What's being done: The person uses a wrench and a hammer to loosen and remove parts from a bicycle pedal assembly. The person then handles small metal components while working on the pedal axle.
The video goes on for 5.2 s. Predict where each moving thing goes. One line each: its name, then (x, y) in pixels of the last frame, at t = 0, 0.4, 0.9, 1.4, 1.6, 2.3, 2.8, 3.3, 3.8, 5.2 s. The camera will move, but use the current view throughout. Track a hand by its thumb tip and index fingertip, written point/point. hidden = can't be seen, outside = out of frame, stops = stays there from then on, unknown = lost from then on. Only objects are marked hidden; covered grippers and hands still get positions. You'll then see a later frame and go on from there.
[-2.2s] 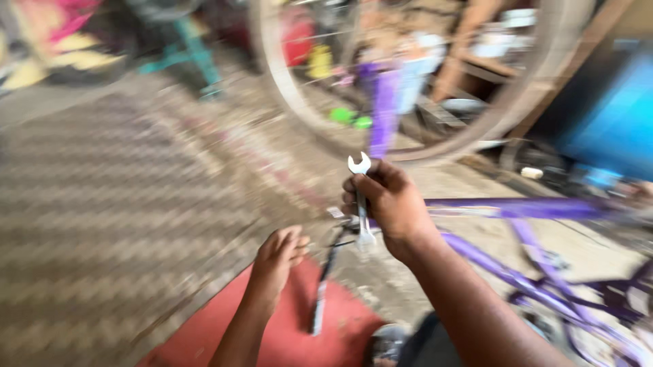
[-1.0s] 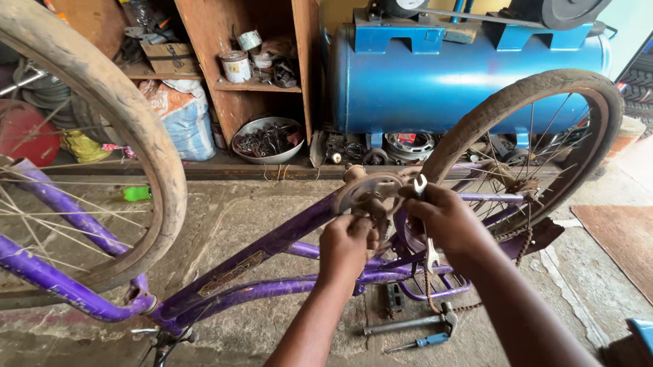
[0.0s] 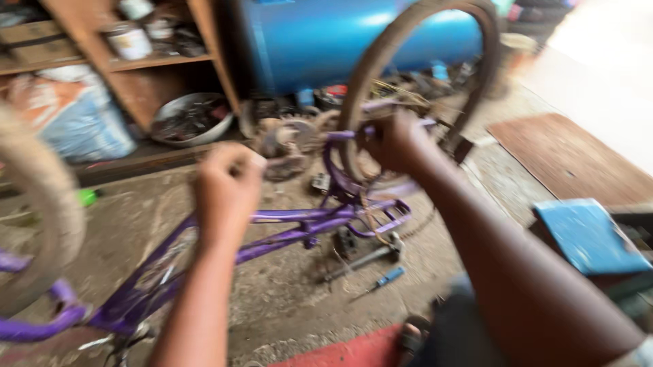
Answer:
silver open-ended wrench: (313, 247) (303, 270) stops
steel combination wrench with ring end: hidden (491, 304) (491, 304) (491, 304) (491, 304) (491, 304) (496, 304) (378, 133) (281, 141) (280, 154)
rusty crank arm with chainring: (284, 149) (294, 148) (342, 139) (326, 143) (328, 141) (329, 138) (312, 143) (259, 152) (234, 157) (223, 153)
left hand: (258, 159)/(249, 160) (344, 109)/(316, 91) (359, 117)/(351, 120) (340, 117)/(327, 112) (341, 117)/(329, 108) (338, 121)/(328, 111) (329, 109)/(314, 100) (242, 120)/(243, 112) (216, 138)/(220, 134) (218, 127)/(226, 147)
right hand: (359, 139)/(365, 138) (494, 222)/(497, 225) (492, 336)/(486, 333) (472, 318)/(486, 321) (473, 317)/(486, 318) (489, 316)/(487, 303) (494, 291)/(494, 286) (369, 143)/(372, 126) (275, 144)/(274, 129) (284, 162)/(294, 166)

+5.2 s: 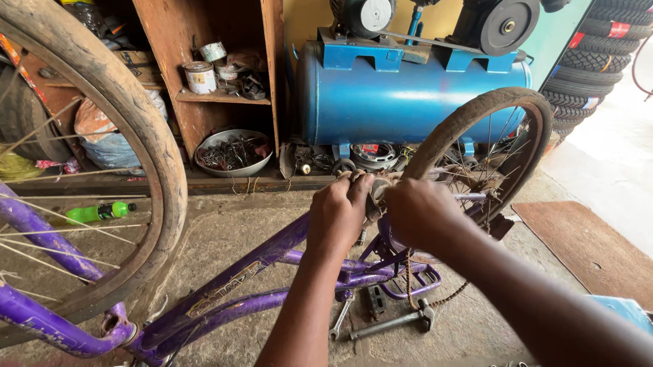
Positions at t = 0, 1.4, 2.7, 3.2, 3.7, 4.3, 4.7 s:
steel combination wrench with ring end: (386, 202) (396, 213) (401, 203) (395, 200) (402, 192) (402, 193) (399, 197)
rusty crank arm with chainring: (369, 196) (377, 200) (384, 196) (373, 196) stops
left hand: (368, 175)/(359, 190) (370, 178)/(364, 188) (376, 213)/(370, 199) (374, 223)/(371, 196) (372, 220)/(370, 194) (371, 221)/(370, 200) (369, 223)/(370, 204)
right hand: (399, 210)/(404, 215) (401, 215)/(403, 218) (385, 205)/(387, 193) (382, 206)/(380, 197) stops

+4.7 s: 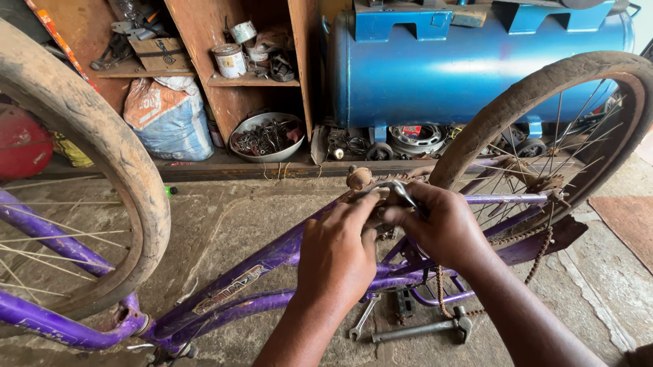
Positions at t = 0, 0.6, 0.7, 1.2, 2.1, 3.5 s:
rusty crank arm with chainring: (380, 204) (382, 203) (382, 203) (382, 203) (383, 205) (394, 205)
left hand: (369, 234)/(372, 210) (371, 231)/(369, 197) (372, 232)/(369, 195) (371, 233)/(371, 198) (369, 234)/(368, 219) (391, 214)/(381, 214)
right hand: (390, 215)/(393, 203) (385, 218)/(386, 208) (381, 218)/(381, 209) (391, 210)/(386, 203) (385, 215)/(389, 205) (397, 211)/(391, 207)

